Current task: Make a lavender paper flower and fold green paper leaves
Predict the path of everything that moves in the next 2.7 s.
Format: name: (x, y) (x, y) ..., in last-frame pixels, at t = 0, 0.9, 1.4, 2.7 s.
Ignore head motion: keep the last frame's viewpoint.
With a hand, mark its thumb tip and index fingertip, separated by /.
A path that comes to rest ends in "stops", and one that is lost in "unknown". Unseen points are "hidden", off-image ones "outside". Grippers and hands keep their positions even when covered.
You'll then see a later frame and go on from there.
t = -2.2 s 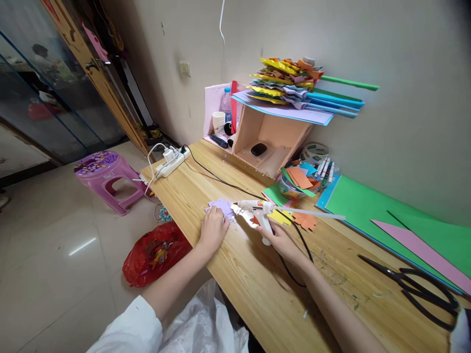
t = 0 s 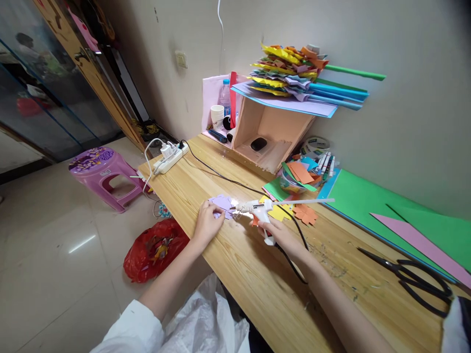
left hand: (223, 213)/(224, 214) (225, 209)/(227, 203) (225, 204)/(226, 206) (224, 203)/(225, 205)

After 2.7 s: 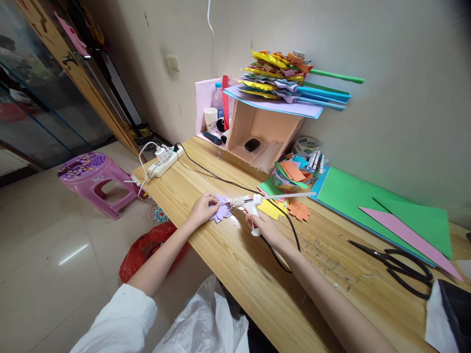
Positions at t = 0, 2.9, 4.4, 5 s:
white hot glue gun: (249, 206) (271, 205) (242, 207) (249, 209)
right hand: (249, 215)/(249, 224) (269, 214)/(263, 228) (239, 216)/(245, 227) (248, 217)/(244, 225)

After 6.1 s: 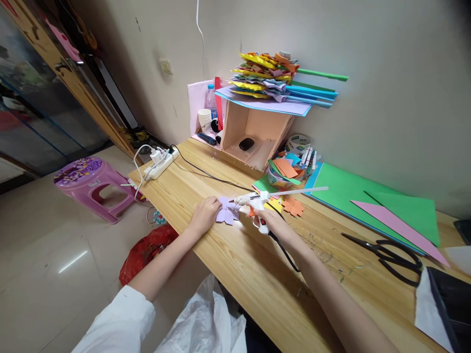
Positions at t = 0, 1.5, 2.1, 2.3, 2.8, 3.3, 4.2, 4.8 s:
lavender paper flower cutout: (227, 210) (229, 208) (228, 208) (228, 208) (228, 208) (228, 208) (240, 214) (243, 209)
white hot glue gun: (255, 203) (249, 205) (247, 204) (248, 204) (255, 203) (263, 199) (269, 197) (269, 202)
left hand: (223, 207)/(223, 209) (222, 203)/(223, 206) (221, 203)/(223, 206) (221, 203)/(223, 206) (225, 205)/(223, 205) (225, 204)/(222, 196) (236, 213)/(235, 208) (237, 205)/(234, 209)
right hand: (254, 209)/(253, 223) (247, 211)/(244, 220) (245, 210)/(247, 220) (247, 211)/(249, 221) (254, 211)/(250, 219) (262, 206)/(261, 218) (267, 203)/(267, 217) (267, 210)/(265, 219)

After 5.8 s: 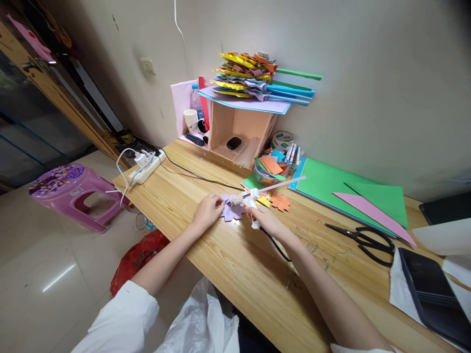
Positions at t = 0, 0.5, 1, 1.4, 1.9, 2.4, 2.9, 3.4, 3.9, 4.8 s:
lavender paper flower cutout: (232, 208) (232, 208) (231, 208) (233, 208) (232, 206) (235, 218) (239, 217) (235, 210) stops
white hot glue gun: (249, 201) (252, 201) (262, 197) (264, 195) (265, 193) (265, 193) (265, 193) (255, 201) (252, 201) (260, 198)
left hand: (224, 203)/(223, 205) (226, 204)/(224, 205) (228, 202)/(224, 205) (231, 205)/(225, 204) (224, 201)/(224, 201) (224, 213)/(220, 217) (235, 212)/(232, 212) (230, 204)/(227, 207) (228, 203)/(226, 206) (232, 204)/(227, 206)
right hand: (248, 207)/(249, 219) (251, 208)/(254, 220) (259, 205)/(256, 213) (261, 203)/(258, 211) (262, 202)/(260, 209) (261, 203)/(258, 209) (262, 202)/(260, 210) (254, 209)/(254, 219) (249, 208)/(254, 220) (258, 208)/(256, 216)

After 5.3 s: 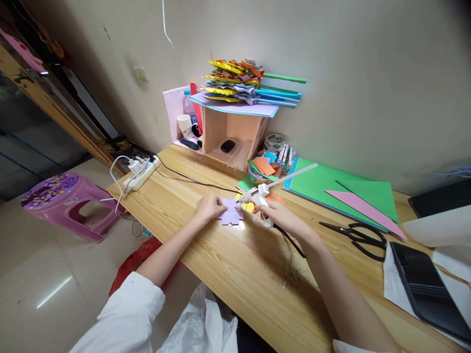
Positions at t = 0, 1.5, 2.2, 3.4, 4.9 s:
lavender paper flower cutout: (231, 212) (226, 206) (227, 205) (228, 207) (224, 198)
white hot glue gun: (258, 197) (249, 198) (248, 200) (254, 192) (254, 195)
left hand: (227, 208)/(223, 210) (223, 194)/(220, 197) (222, 194)/(220, 197) (223, 195)/(221, 197) (218, 189)/(216, 192)
right hand: (256, 207)/(255, 214) (249, 205)/(244, 216) (248, 207)/(247, 219) (253, 198)/(256, 212) (251, 200)/(245, 210)

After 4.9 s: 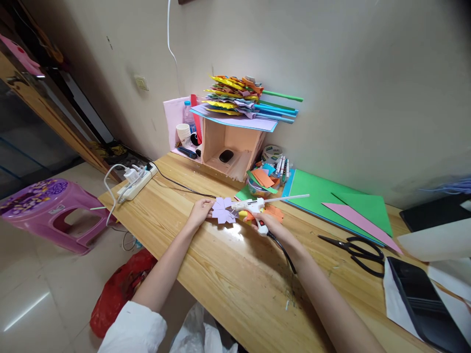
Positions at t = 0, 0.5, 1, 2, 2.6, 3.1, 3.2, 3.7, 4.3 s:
lavender paper flower cutout: (223, 210) (225, 211) (225, 213) (224, 211) (224, 211) (224, 210) (223, 209) (222, 198) (218, 193)
white hot glue gun: (254, 208) (256, 205) (258, 205) (257, 206) (255, 207) (258, 206) (256, 206) (265, 200) (253, 207)
right hand: (251, 214)/(245, 223) (255, 210)/(247, 219) (256, 209)/(246, 216) (258, 212)/(251, 223) (255, 212)/(247, 222) (257, 211)/(249, 221) (256, 211)/(249, 222) (266, 206)/(267, 223) (251, 212)/(249, 227)

